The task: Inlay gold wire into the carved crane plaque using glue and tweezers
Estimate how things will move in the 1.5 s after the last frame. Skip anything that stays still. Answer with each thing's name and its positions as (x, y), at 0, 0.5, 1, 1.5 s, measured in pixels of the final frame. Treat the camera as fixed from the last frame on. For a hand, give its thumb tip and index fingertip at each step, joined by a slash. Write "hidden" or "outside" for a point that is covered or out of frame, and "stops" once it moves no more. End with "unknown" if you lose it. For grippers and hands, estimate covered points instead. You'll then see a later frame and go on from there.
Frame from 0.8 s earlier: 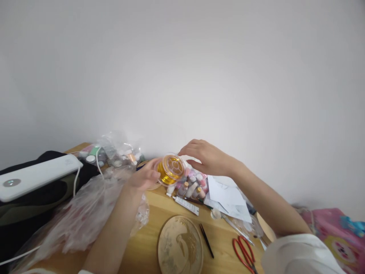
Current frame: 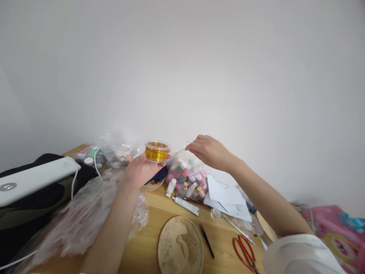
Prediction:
spool of gold wire: (157, 151) (149, 144) (139, 141) (140, 142)
left hand: (152, 152)/(162, 143) (147, 142)/(150, 144) (149, 145)/(132, 137) (151, 145)/(135, 135)
right hand: (191, 150)/(185, 151) (193, 149)/(190, 153) (200, 153)/(197, 158) (210, 161)/(206, 166)

